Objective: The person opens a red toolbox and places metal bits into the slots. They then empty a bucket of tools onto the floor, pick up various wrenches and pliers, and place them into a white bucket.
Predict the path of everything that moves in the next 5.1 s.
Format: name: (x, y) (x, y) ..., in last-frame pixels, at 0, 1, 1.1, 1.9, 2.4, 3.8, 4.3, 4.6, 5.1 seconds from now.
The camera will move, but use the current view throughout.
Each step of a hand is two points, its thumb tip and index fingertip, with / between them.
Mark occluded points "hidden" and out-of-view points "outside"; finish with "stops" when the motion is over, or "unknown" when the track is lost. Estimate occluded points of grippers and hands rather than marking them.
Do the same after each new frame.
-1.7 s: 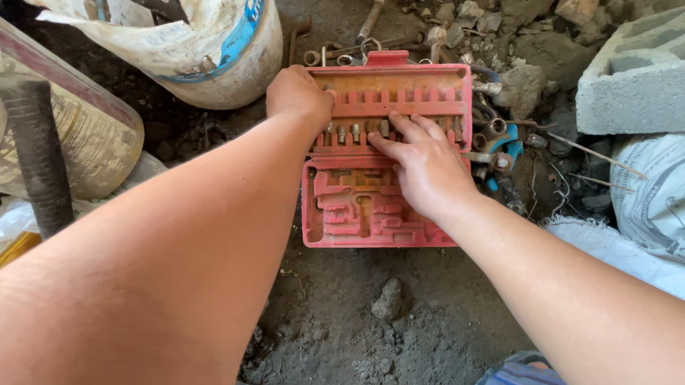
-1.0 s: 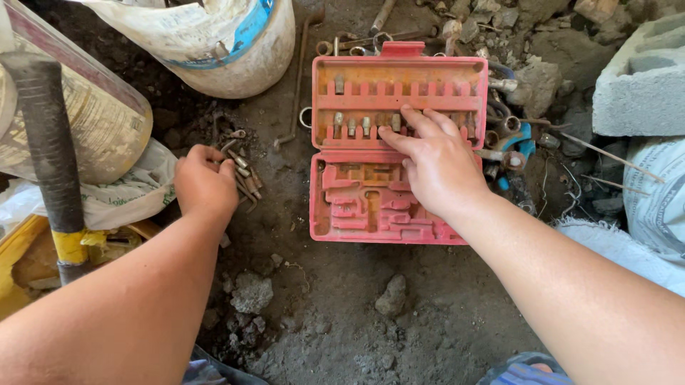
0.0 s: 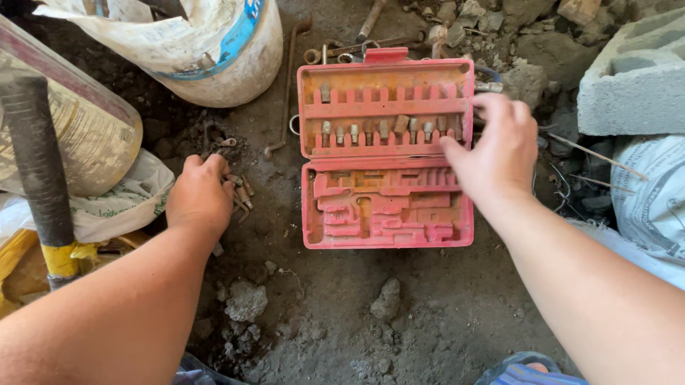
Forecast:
metal socket bit: hidden hidden hidden (311, 93) hidden (309, 137) stops
left hand: (231, 185)/(223, 173) (316, 92)/(300, 101) (315, 94)/(304, 103) (304, 97)/(295, 101) (305, 123)/(312, 115) (237, 152)/(229, 138) (322, 76)/(317, 73) (342, 79)/(329, 79) (255, 125)/(250, 127)
right hand: (448, 144)/(477, 107) (466, 139)/(470, 140) stops

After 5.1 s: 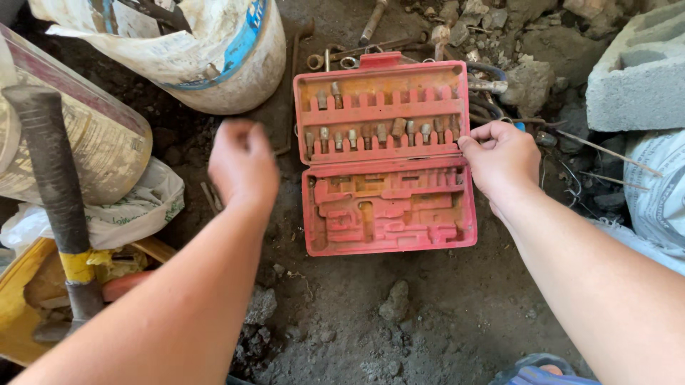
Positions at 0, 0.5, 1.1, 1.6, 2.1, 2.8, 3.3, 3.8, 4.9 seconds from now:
red plastic toolbox: (386, 159) (385, 159) (384, 160) (385, 159) (382, 159) (400, 132) (400, 102) (399, 98) (394, 98)
metal universal joint socket: hidden hidden hidden hidden hidden (330, 136) (344, 112) (355, 111) (346, 112)
left hand: (256, 130)/(251, 132) (217, 191)/(205, 188) (230, 208)/(214, 205) (218, 207)/(203, 205) (272, 117)/(278, 115) (317, 134)/(325, 127) (324, 108)/(332, 102) (339, 106)/(336, 99) (220, 208)/(206, 215)
right hand: (462, 142)/(469, 143) (461, 143)/(467, 146) (462, 142)/(467, 145) (462, 140)/(467, 143) (459, 142)/(466, 145) (479, 112)/(482, 118) (475, 111)/(473, 99) (470, 114)/(470, 99) (473, 124)/(470, 97)

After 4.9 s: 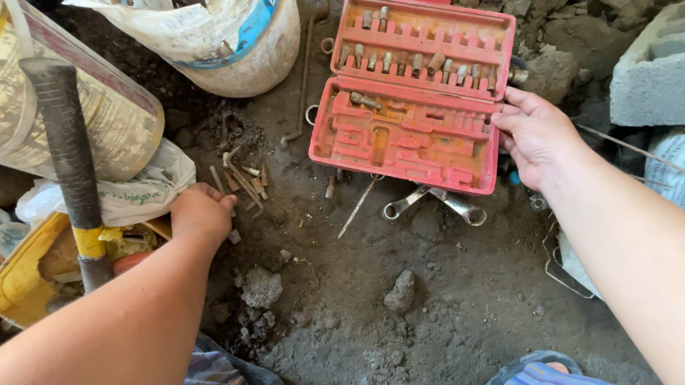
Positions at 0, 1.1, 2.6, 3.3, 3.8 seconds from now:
metal socket extension bar: hidden (429, 140) (445, 141) stops
left hand: (232, 199)/(218, 206) (413, 125)/(414, 121) (266, 131)/(261, 134) (236, 172)/(229, 180) (293, 87)/(292, 86)
right hand: (495, 117)/(493, 88) (496, 113)/(492, 82) (494, 120)/(491, 89) (496, 117)/(492, 88) (492, 107)/(497, 107)

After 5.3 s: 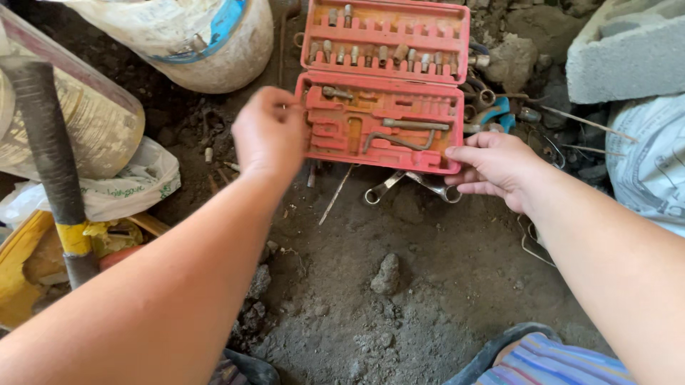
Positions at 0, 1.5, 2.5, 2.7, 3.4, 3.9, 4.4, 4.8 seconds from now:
red plastic toolbox: (382, 80) (374, 82) (371, 82) (372, 82) (373, 81) (373, 82) (371, 122) (370, 124)
bent metal offset wrench: (399, 142) (385, 142) (396, 178) stops
left hand: (294, 110)/(292, 108) (370, 139)/(345, 135) (213, 202)/(209, 201) (236, 185)/(225, 186) (252, 190)/(239, 181) (238, 165)/(231, 168) (317, 57)/(311, 51) (325, 70)/(317, 77)
right hand: (447, 149)/(450, 154) (400, 145)/(414, 150) (422, 128)/(426, 145) (439, 122)/(441, 143) (448, 128)/(453, 116) (447, 132)/(452, 115) (453, 147)/(448, 126) (450, 152)/(445, 123)

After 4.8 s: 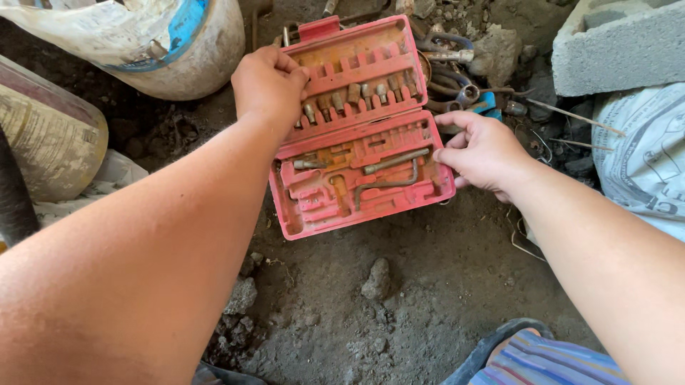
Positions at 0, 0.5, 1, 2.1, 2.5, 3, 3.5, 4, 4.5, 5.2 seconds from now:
red plastic toolbox: (353, 127) (354, 130) (347, 129) (342, 128) stops
shiny metal socket bit: hidden hidden hidden hidden hidden (249, 76) (251, 79) (250, 76) (312, 57) (315, 61)
left hand: (304, 72)/(297, 79) (308, 78)/(293, 81) (286, 53)/(291, 50) (182, 165)/(164, 170) (190, 142)/(170, 138) (257, 80)/(242, 84) (249, 82)/(242, 92) (254, 86)/(242, 64) (307, 71)/(302, 48) (258, 101)/(246, 98)

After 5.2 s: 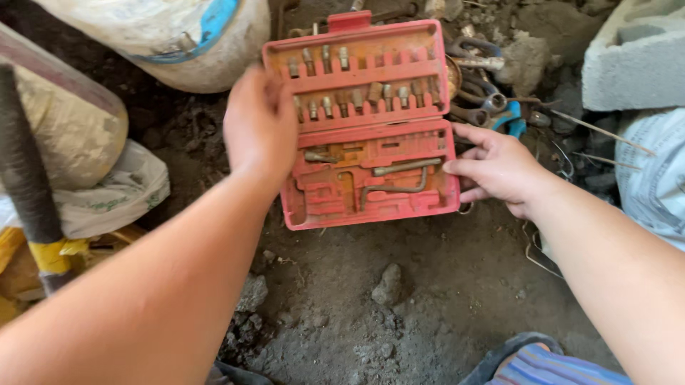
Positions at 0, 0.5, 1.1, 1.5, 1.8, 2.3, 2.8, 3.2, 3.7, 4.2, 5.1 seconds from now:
thin rusty hex key: hidden hidden hidden hidden hidden (355, 86) (366, 143) (374, 163) (368, 168) stops
left hand: (285, 94)/(273, 90) (220, 181)/(203, 182) (209, 158)/(200, 163) (276, 47)/(275, 41) (333, 35)/(334, 26) (337, 84)/(339, 75) (344, 149)/(344, 140) (352, 171)/(354, 165) (238, 198)/(216, 200) (237, 148)/(217, 142) (373, 59)/(364, 50)
right hand: (448, 167)/(445, 128) (450, 166)/(449, 130) (451, 164)/(447, 126) (452, 164)/(448, 126) (451, 167)/(449, 130) (451, 166)/(448, 130) (456, 163)/(458, 122) (456, 162)/(450, 132) (454, 164)/(449, 132) (454, 165)/(452, 132) (451, 165)/(446, 128)

